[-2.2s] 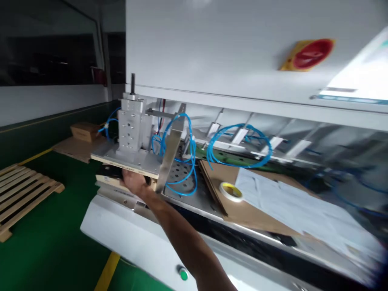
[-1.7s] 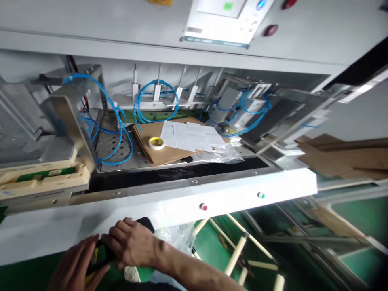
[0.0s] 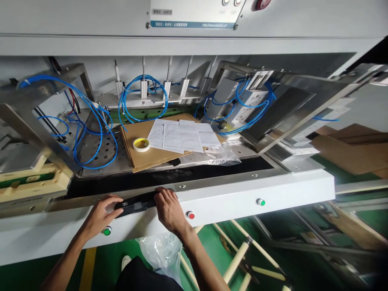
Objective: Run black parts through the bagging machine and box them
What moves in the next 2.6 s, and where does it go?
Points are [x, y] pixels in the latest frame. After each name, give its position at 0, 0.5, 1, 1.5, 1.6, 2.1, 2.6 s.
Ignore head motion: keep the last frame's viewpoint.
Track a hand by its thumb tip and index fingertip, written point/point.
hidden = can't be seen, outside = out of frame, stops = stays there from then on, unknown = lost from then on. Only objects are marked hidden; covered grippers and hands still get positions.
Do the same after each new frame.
clear plastic bag: [149, 202] [147, 202] [150, 201] [149, 196] [148, 196] [143, 192] [146, 192]
left hand: [120, 206]/[121, 201] [126, 211]/[125, 196] [137, 211]/[140, 198] [138, 205]/[140, 191] [136, 206]/[138, 193] [135, 208]/[136, 195] [137, 200]/[137, 193]
right hand: [158, 198]/[154, 200] [154, 200]/[152, 200] [150, 208]/[148, 199] [150, 199]/[148, 197] [148, 198]/[147, 194] [141, 206]/[144, 195] [144, 199]/[145, 194]

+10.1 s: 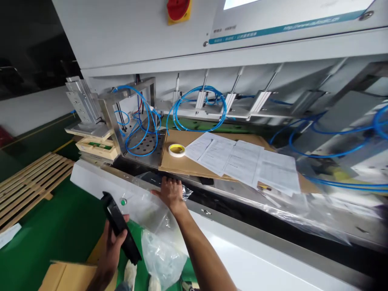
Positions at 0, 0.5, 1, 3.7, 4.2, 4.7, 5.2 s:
long black plastic part: [121, 228] [134, 197] [129, 194] [106, 141] [105, 141] [103, 142] [101, 146]
clear plastic bag: [159, 192] [165, 187] [160, 188] hidden hidden hidden [155, 204]
left hand: [125, 225]/[121, 213] [135, 188]/[134, 187] [128, 182]/[132, 183] [85, 154]/[90, 158] [94, 140]/[96, 137] [92, 142]/[93, 138] [111, 205]/[115, 197]
right hand: [152, 186]/[164, 179] [159, 201]/[167, 188] [156, 210]/[168, 186] [109, 144]/[114, 139] [109, 143]/[113, 138] [109, 152]/[113, 143] [104, 209]/[101, 203]

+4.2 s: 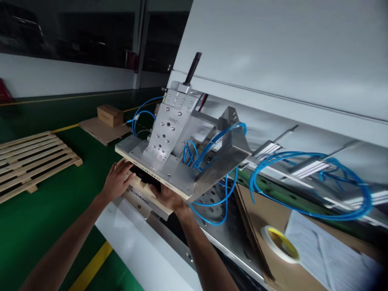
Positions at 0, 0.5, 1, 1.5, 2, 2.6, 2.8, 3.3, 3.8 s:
long black plastic part: [144, 175] [143, 178] [139, 184] [139, 184] [139, 184] hidden hidden hidden hidden
left hand: [132, 172]/[133, 165] [129, 175]/[129, 166] outside outside outside outside outside outside outside
right hand: [152, 183]/[156, 173] [152, 201]/[159, 188] outside unknown

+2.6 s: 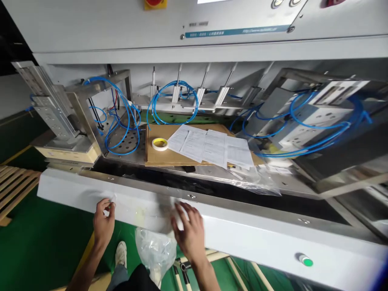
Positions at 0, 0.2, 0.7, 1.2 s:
left hand: [114, 202]/[109, 200] [109, 195]/[106, 196] [116, 193]/[110, 193] [125, 200]/[127, 190]
right hand: [177, 215]/[178, 203] [159, 206]/[164, 190] [162, 211]/[168, 188] [162, 208]/[169, 187]

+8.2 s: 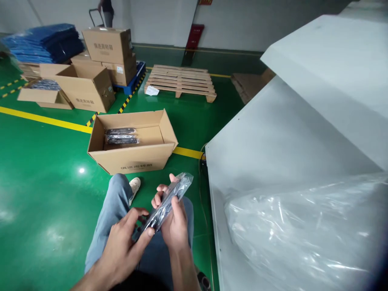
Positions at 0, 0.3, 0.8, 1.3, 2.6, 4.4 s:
black part in clear bag: [161, 212] [155, 229] [151, 222] [156, 211] [139, 215] [129, 184]
left hand: [150, 223]/[149, 214] [152, 220]/[155, 228] [145, 213]/[142, 220] [154, 228]/[146, 219] [129, 193]/[148, 215] unknown
right hand: [175, 192]/[170, 174] [182, 191]/[163, 179] [174, 193]/[172, 183] [168, 195]/[162, 184] [154, 202]/[153, 191] [138, 220]/[136, 217]

